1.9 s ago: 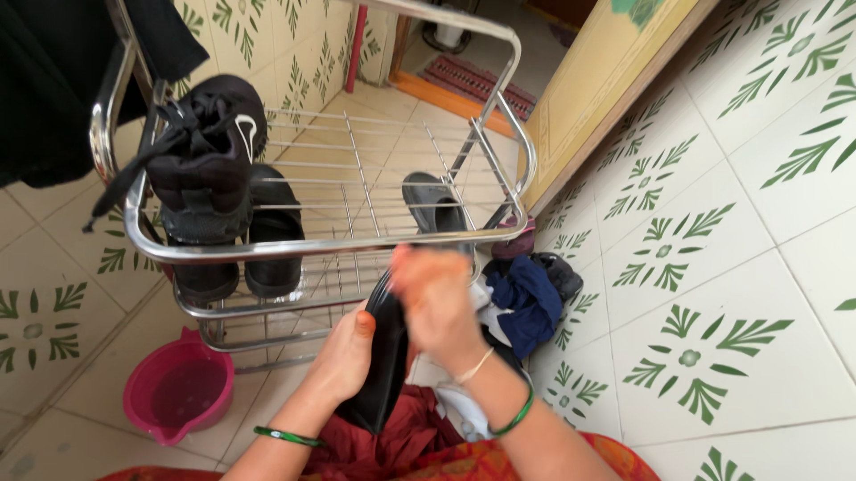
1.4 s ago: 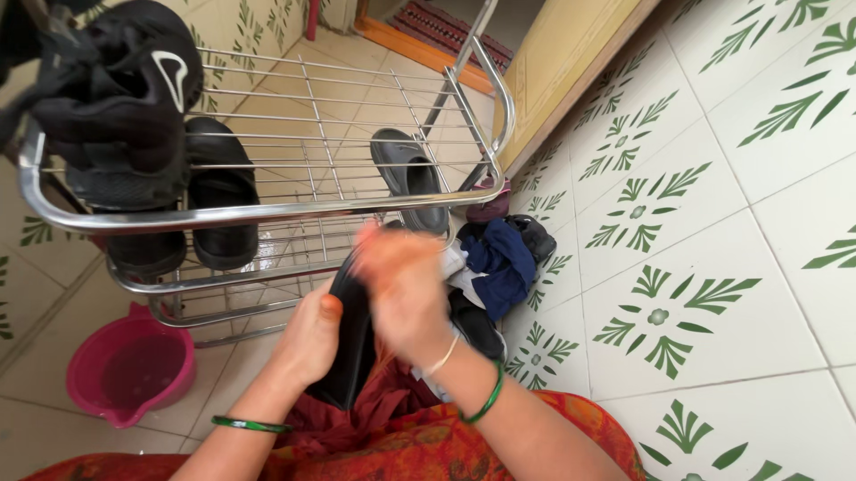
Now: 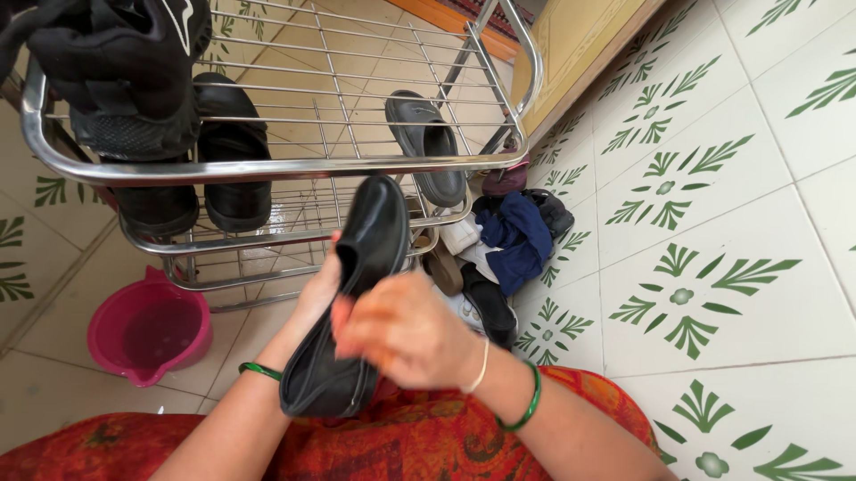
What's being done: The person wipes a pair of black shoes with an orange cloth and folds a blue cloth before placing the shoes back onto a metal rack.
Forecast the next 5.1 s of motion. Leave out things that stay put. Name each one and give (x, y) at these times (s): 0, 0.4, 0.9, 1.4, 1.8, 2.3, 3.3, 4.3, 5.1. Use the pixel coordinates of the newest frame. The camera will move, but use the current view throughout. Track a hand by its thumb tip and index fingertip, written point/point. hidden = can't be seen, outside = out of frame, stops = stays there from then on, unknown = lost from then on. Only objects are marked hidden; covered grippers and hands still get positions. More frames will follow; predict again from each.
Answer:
black slip-on shoe: (354, 294) (352, 288) (363, 285) (388, 271) (408, 266) (378, 255) (365, 233) (370, 249) (373, 295)
orange cloth: (344, 318) (334, 327) (323, 429) (367, 362) (418, 336) (419, 217) (394, 318) (401, 298) (415, 275)
left hand: (340, 243)/(374, 239) (345, 236)/(373, 265) (347, 241)/(388, 250) (342, 234)/(314, 217) (428, 309)/(391, 242) (403, 293)/(385, 259) (366, 240)/(365, 233) (367, 239)/(375, 231) (344, 233)/(393, 230)
right hand: (363, 350)/(354, 343) (352, 366)/(339, 351) (349, 357)/(337, 338) (390, 352)/(390, 248) (429, 304)/(431, 209) (414, 259)/(398, 238) (400, 266)/(399, 240) (420, 247)/(418, 218) (437, 223)/(420, 215)

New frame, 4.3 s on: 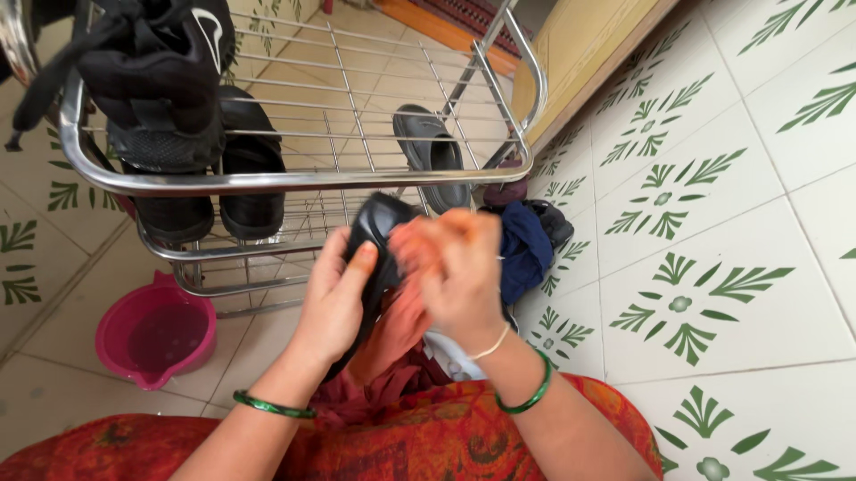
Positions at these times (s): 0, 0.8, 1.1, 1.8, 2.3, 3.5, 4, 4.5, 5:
black slip-on shoe: (373, 254) (376, 299) (345, 262) (333, 250) (339, 263) (362, 257) (355, 248) (251, 243) (346, 280)
orange cloth: (404, 301) (416, 279) (379, 275) (358, 260) (363, 272) (362, 286) (350, 296) (399, 284) (466, 270)
left hand: (370, 244)/(378, 237) (348, 239)/(395, 236) (293, 236)/(358, 215) (278, 231)/(336, 212) (268, 216)/(346, 206) (329, 223)/(350, 197) (319, 228)/(316, 201) (173, 295)/(226, 203) (293, 301)/(288, 225)
right hand: (422, 252)/(420, 224) (438, 229)/(421, 222) (379, 280)/(396, 257) (387, 280)/(373, 258) (386, 286)/(367, 278) (375, 294)/(366, 277) (362, 310)/(355, 291) (390, 338)/(390, 253) (445, 332)/(440, 258)

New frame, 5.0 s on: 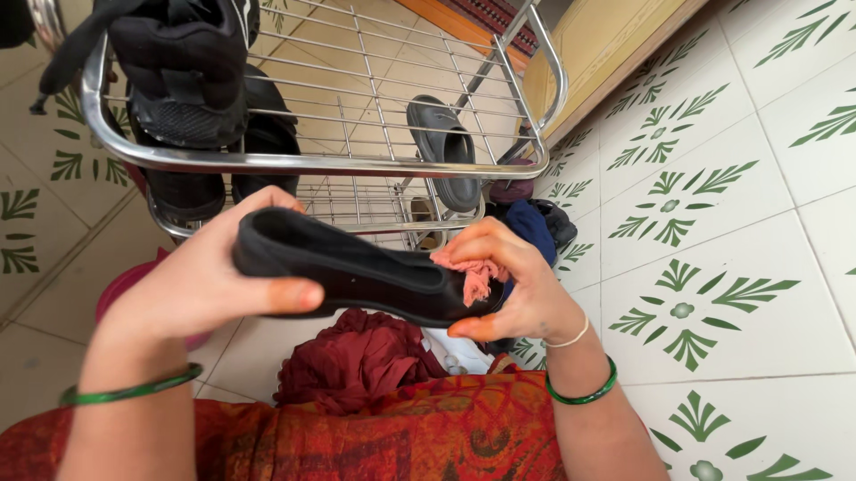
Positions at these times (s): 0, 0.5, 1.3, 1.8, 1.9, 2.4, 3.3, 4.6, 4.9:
black slip-on shoe: (361, 274) (376, 242) (375, 234) stops
orange cloth: (472, 274) (492, 298) (518, 250) (535, 128) stops
navy blue cloth: (531, 227) (531, 227) (531, 227) (531, 227) (531, 227) (526, 254) (427, 175) (478, 168) (452, 170)
left hand: (313, 289)/(310, 217) (358, 258)/(328, 218) (391, 242)/(349, 202) (415, 274)/(401, 239) (422, 276)/(412, 246) (446, 303)/(445, 278) (331, 114)/(353, 117) (416, 185)/(394, 128) (339, 166)/(307, 139)
right hand: (454, 330)/(453, 258) (490, 271)/(494, 263) (524, 257)/(511, 237) (572, 119)/(576, 127) (583, 141)/(582, 150) (543, 249)/(541, 241) (524, 254)/(509, 228) (538, 172)/(536, 151) (541, 175)/(540, 171)

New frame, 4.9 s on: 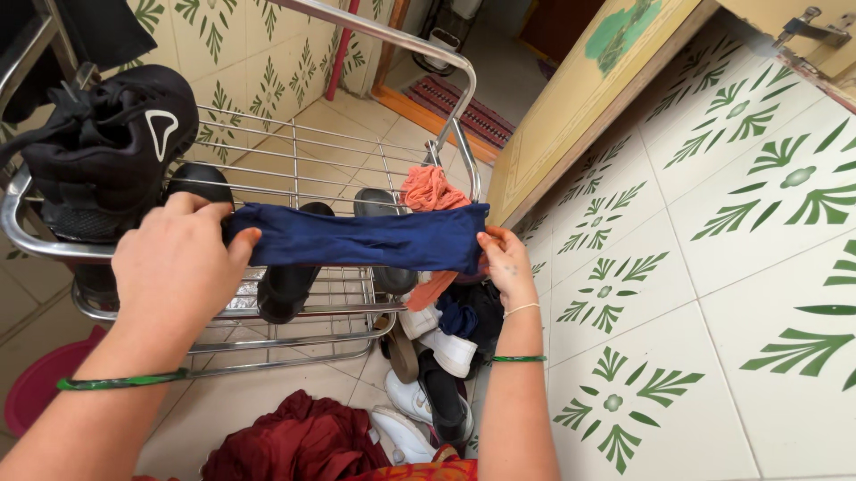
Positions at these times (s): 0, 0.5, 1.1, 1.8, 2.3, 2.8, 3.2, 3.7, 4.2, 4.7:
navy blue cloth: (361, 238) (393, 237) (444, 261) (408, 242) (339, 234) (319, 237) (321, 244) (308, 242) (298, 240) (294, 242)
left hand: (255, 236)/(229, 213) (297, 186)/(286, 187) (420, 201)/(415, 165) (348, 243)/(358, 226) (288, 225)/(286, 220) (279, 294)/(296, 224) (287, 296)/(296, 279) (304, 268)/(301, 247) (306, 285)/(304, 225) (304, 268)/(291, 247)
right hand: (479, 236)/(482, 231) (496, 215)/(496, 218) (477, 227)/(485, 200) (451, 212)/(467, 192) (308, 283)/(322, 266) (341, 276)/(331, 268) (329, 338)/(337, 281) (339, 304)/(346, 253) (321, 288)/(318, 265) (329, 265)/(337, 247)

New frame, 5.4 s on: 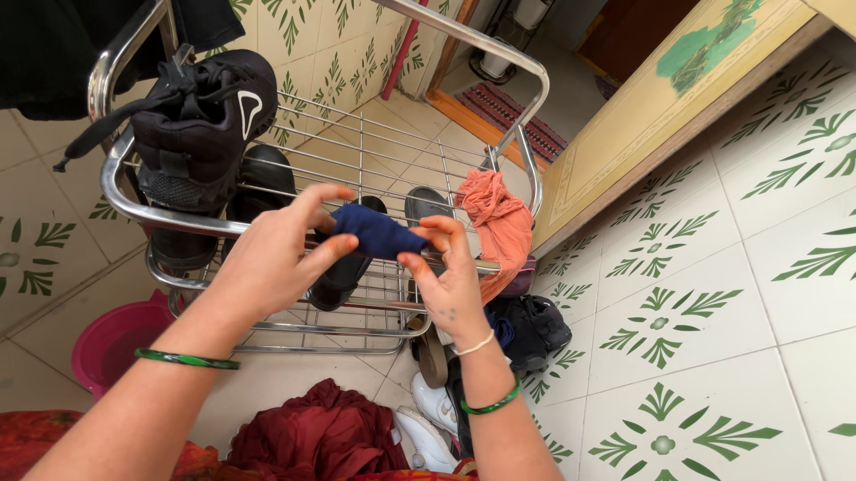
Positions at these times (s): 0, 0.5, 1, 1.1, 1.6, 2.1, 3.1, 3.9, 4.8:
black slip-on shoe: (457, 394) hidden hidden hidden hidden hidden hidden hidden (449, 368)
navy blue cloth: (376, 231) (362, 231) (360, 239) (355, 253) (344, 301) (330, 288) (350, 255) (334, 245) (334, 245)
left hand: (352, 244)/(346, 195) (346, 220)/(342, 195) (349, 261)/(355, 221) (356, 276)/(362, 227) (348, 307)/(351, 281) (294, 332)/(294, 283) (350, 302)/(332, 246) (348, 307)/(343, 265) (404, 359)/(417, 334)
right hand: (402, 260)/(415, 227) (386, 257)/(391, 223) (396, 254)/(390, 233) (407, 253)/(398, 239) (378, 307)/(379, 246) (363, 309)/(362, 295) (373, 247)/(373, 240) (359, 278)/(372, 233) (459, 424)/(462, 406)

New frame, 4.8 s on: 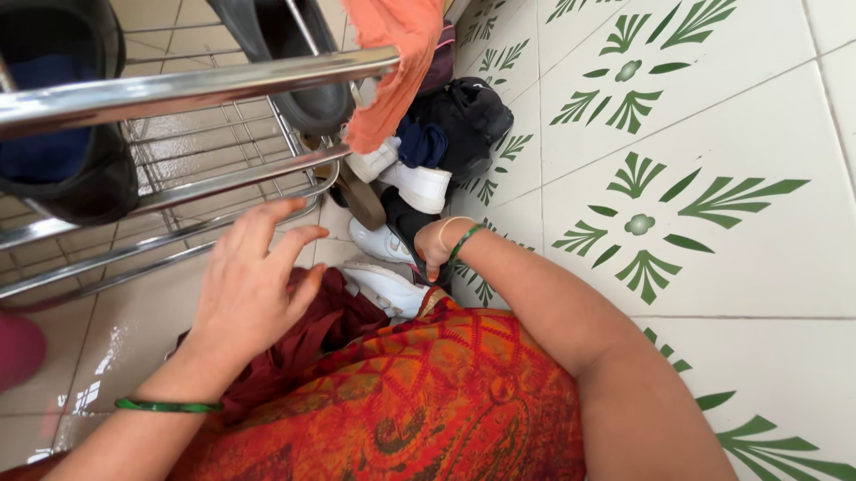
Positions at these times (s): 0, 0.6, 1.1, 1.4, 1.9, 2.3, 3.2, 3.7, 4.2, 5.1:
black slip-on shoe: (405, 224) (400, 223) (195, 287) (170, 285) (185, 301) (175, 295) (217, 316) (231, 313) (213, 318) (169, 272)
orange cloth: (395, 60) (395, 60) outside outside (339, 110) (221, 232) (287, 158) (238, 179) (241, 218) (283, 331)
left hand: (316, 268)/(316, 234) (326, 317)/(302, 235) (232, 337)/(76, 149) (213, 350)/(42, 152) (248, 320)/(143, 165) (238, 290)/(133, 146) (246, 302)/(185, 178) (247, 316)/(196, 171) (230, 295)/(157, 164) (218, 323)/(155, 196)
right hand: (430, 282)/(429, 261) (403, 227)/(391, 180) outside outside (85, 323)/(114, 255) (124, 307)/(80, 193) (254, 168)/(251, 143) (187, 203)/(151, 182) (211, 250)/(148, 232) (179, 235)/(143, 219)

